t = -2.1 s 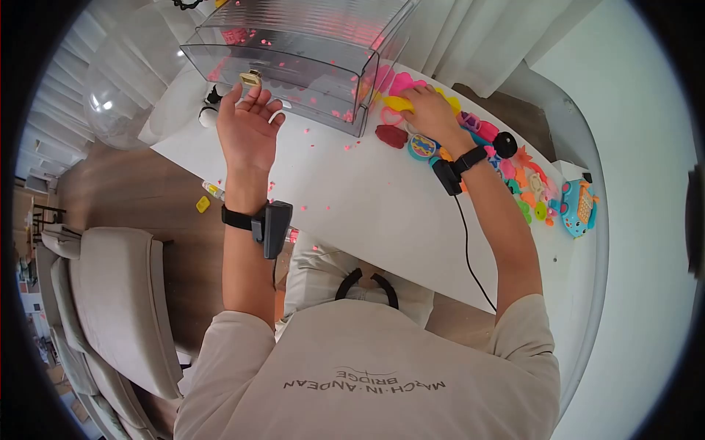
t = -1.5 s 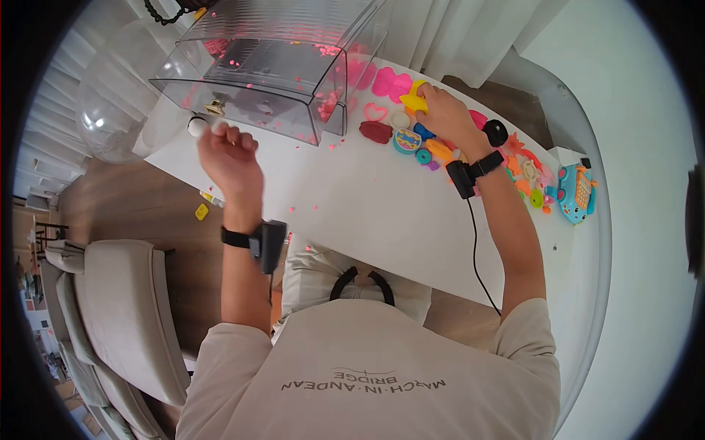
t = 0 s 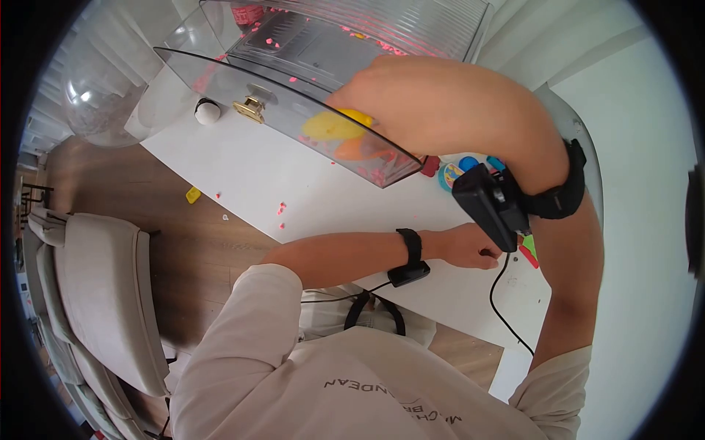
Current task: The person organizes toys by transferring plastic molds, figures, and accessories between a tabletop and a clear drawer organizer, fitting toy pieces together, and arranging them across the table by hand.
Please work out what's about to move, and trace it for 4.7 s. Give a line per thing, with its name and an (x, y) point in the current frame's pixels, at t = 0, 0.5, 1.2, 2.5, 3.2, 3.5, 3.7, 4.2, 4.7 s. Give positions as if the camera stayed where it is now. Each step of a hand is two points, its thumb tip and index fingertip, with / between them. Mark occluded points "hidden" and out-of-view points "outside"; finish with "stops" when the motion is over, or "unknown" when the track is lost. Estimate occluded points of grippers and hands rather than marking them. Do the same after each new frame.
yellow corn-shaped mold: (336, 124) (309, 123) stops
pink hinged mold: (446, 108) (446, 108) (474, 99) (354, 88) stops
yellow hinged mold: (478, 131) (478, 131) (478, 131) (478, 131) (470, 125) (537, 50) (431, 14) (353, 112) (354, 104)
left hand: (490, 265)/(481, 260) (494, 259)/(480, 254) (495, 253)/(479, 247) (495, 253)/(480, 248) (495, 251)/(480, 247) (496, 251)/(480, 247) (493, 254)/(480, 247) (496, 250)/(494, 246) (494, 252)/(479, 248)
right hand: (364, 129)/(373, 118) (496, 69)/(490, 62) (477, 87)/(479, 81) (490, 110)/(485, 93) (481, 125)/(477, 115) (550, 63)/(548, 48) (426, 32)/(429, 6) (391, 113)/(394, 110) (518, 141)/(514, 124)

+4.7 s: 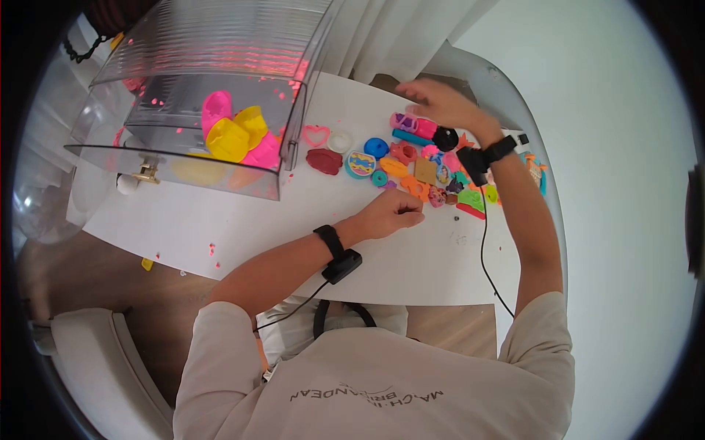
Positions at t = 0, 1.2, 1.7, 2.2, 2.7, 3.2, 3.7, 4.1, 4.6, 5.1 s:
pink and purple toy: (413, 124) (406, 104) (453, 89) (475, 93) (402, 12) (205, 114) (228, 159) (233, 157) stops
teal stick: (412, 137) (412, 137) (423, 140) (414, 131) (410, 153) (131, 88) (189, 127) (147, 151) stops
left hand: (422, 220)/(404, 222) (420, 217)/(404, 221) (412, 134)/(415, 125) (398, 130)/(400, 125) (364, 191)/(381, 165) (94, 122)/(95, 97) (143, 134)/(153, 119) (154, 106)/(153, 101) (440, 202)/(433, 200) (411, 190)/(411, 193)
right hand: (411, 106)/(404, 91) (403, 111)/(391, 89) (454, 89)/(449, 65) (484, 94)/(479, 66) (431, 20)/outside (201, 131)/(169, 106) (240, 150)/(223, 148) (440, 63)/(422, 48) (459, 140)/(455, 119) (443, 147)/(442, 126)

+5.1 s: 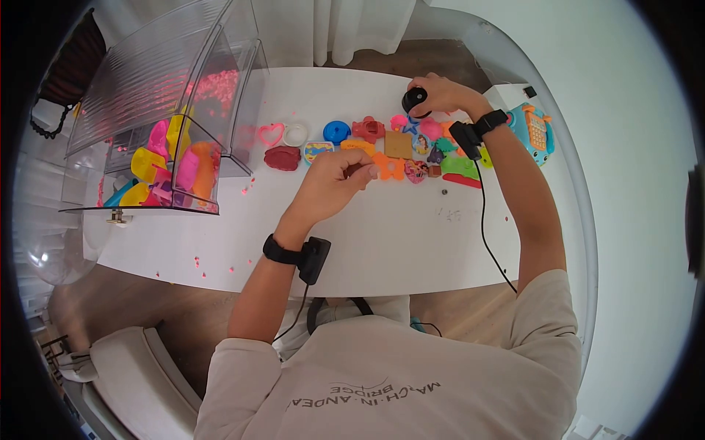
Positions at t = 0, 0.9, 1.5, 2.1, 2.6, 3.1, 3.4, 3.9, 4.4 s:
black round toy: (415, 102) (419, 100) (419, 100) (419, 100) (419, 100) (417, 89) (168, 35) (133, 176) (144, 141)
red animal figure: (451, 103) (451, 92) (440, 69) (375, 136) (353, 140) (342, 132) (348, 138) (324, 269) (51, 187)
pale pink fish toy: hidden (490, 124) (490, 124) (480, 110) (474, 102) (417, 70) (270, 25) (169, 173) (188, 133)
left hand: (368, 172)/(369, 175) (362, 161)/(361, 171) (344, 129)/(359, 129) (355, 114)/(383, 120) (327, 121)/(360, 124) (316, 115)/(348, 111) (327, 120)/(354, 116) (336, 298)/(341, 272) (76, 217)/(72, 191)
right hand: (415, 115)/(413, 91) (439, 106)/(433, 81) (433, 83)/(423, 63) (432, 96)/(414, 80) (479, 105)/(471, 98) (414, 94)/(413, 76) (165, 37)/(167, 16) (108, 196)/(109, 176) (104, 201)/(134, 187)

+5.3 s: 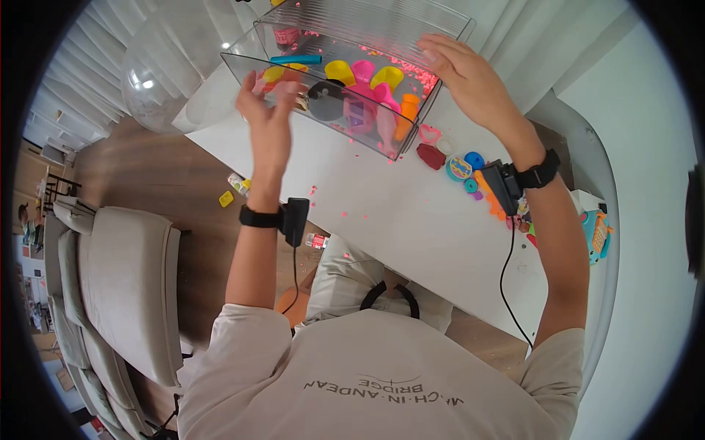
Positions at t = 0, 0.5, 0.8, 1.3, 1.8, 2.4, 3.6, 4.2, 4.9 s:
clear drawer with gold handle: (325, 97) (349, 66) stops
clear drawer with silver handle: hidden (349, 111) (349, 111) (342, 110) (325, 122) stops
pink heart cutter: (428, 134) (428, 134) (428, 134) (428, 134) (428, 134) (428, 134) (424, 148) (359, 115) (343, 147)
white ring cutter: (444, 147) (444, 147) (444, 147) (444, 147) hidden hidden hidden (375, 135) (373, 142)
left hand: (281, 84)/(251, 75) (347, 53)/(292, 42) (339, 69)/(297, 63) (338, 111)/(325, 105) (307, 133)/(301, 128) (360, 151)/(359, 142) (435, 159)/(425, 142) (435, 167)/(438, 171) (423, 150)/(430, 156)
right hand: (428, 61)/(423, 47) (431, 62)/(425, 46) (453, 73)/(435, 52) (474, 141)/(470, 136) (413, 148)/(434, 108) (430, 163)/(427, 139) (423, 172)/(423, 160) (377, 132)/(367, 125) (440, 172)/(435, 161)

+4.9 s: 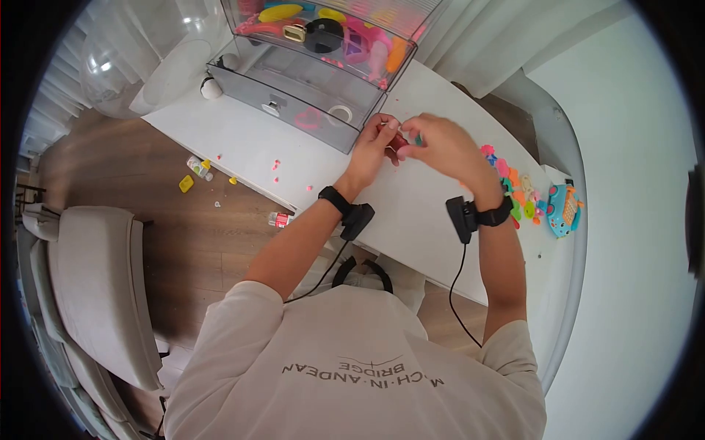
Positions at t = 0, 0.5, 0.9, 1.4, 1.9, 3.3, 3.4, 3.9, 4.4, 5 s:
dark red mold: (398, 140) (328, 104) (365, 102) stops
blue round mold: (444, 132) (444, 132) (443, 131) (442, 130) (433, 125) hidden hidden (434, 109) (348, 121) (348, 121)
teal round case with picture: (433, 140) (433, 140) (433, 140) (436, 138) (422, 122) hidden hidden (415, 126) (416, 118) (428, 115)
coral flower mold: (464, 145) (464, 145) (460, 144) (455, 144) (450, 143) (343, 120) (340, 100) stops
left hand: (393, 119)/(399, 125) (390, 130)/(402, 131) (416, 154)/(416, 132) (440, 160)/(446, 139) (426, 129)/(425, 115) (430, 134)/(430, 124) (429, 136)/(429, 123) (432, 137)/(418, 107) (422, 125)/(416, 100) (411, 111)/(422, 115)
right hand: (411, 142)/(406, 131) (345, 107)/(340, 94) (447, 120)/(439, 108) (457, 139)/(444, 121) (447, 136)/(431, 117) (352, 113)/(337, 107) (360, 108)/(343, 101) (414, 112)/(422, 101) (336, 117)/(339, 113) (422, 122)/(422, 100)

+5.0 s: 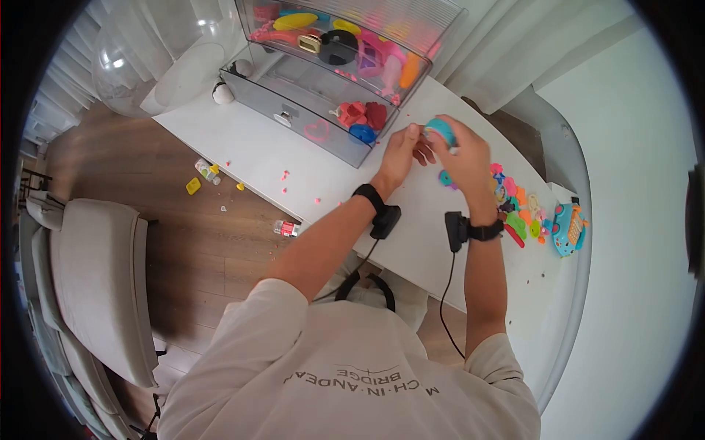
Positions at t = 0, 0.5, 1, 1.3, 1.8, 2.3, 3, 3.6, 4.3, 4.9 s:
teal round case with picture: (439, 132) (339, 125) (343, 143) stops
small pink and blue molds: (497, 172) (497, 172) (497, 172) (497, 172) (495, 167) (498, 153) (427, 124) (392, 131) (362, 139) hidden
small orange corn toy: (455, 170) (455, 170) (455, 170) (455, 170) (455, 170) (452, 156) (453, 145) (455, 135) (445, 117) (364, 125)
small teal and purple gears: (447, 179) (447, 179) (447, 179) (447, 179) (449, 174) (446, 162) (453, 155) (459, 148) (439, 135) hidden
left hand: (423, 128)/(433, 131) (428, 143)/(432, 144) (440, 137)/(437, 143) (464, 170)/(462, 152) (454, 188)/(467, 174) (457, 165)/(460, 156) (453, 138)/(458, 130) (464, 141)/(460, 132) (442, 110)/(448, 128) (444, 122)/(458, 121)
right hand: (434, 139)/(434, 117) (340, 123)/(328, 110) (476, 148)/(469, 135) (499, 167)/(501, 151) (492, 167)/(492, 161) (497, 149)/(495, 142) (415, 126)/(407, 113) (366, 118)/(357, 106) (448, 119)/(447, 109) (387, 124)/(374, 118)

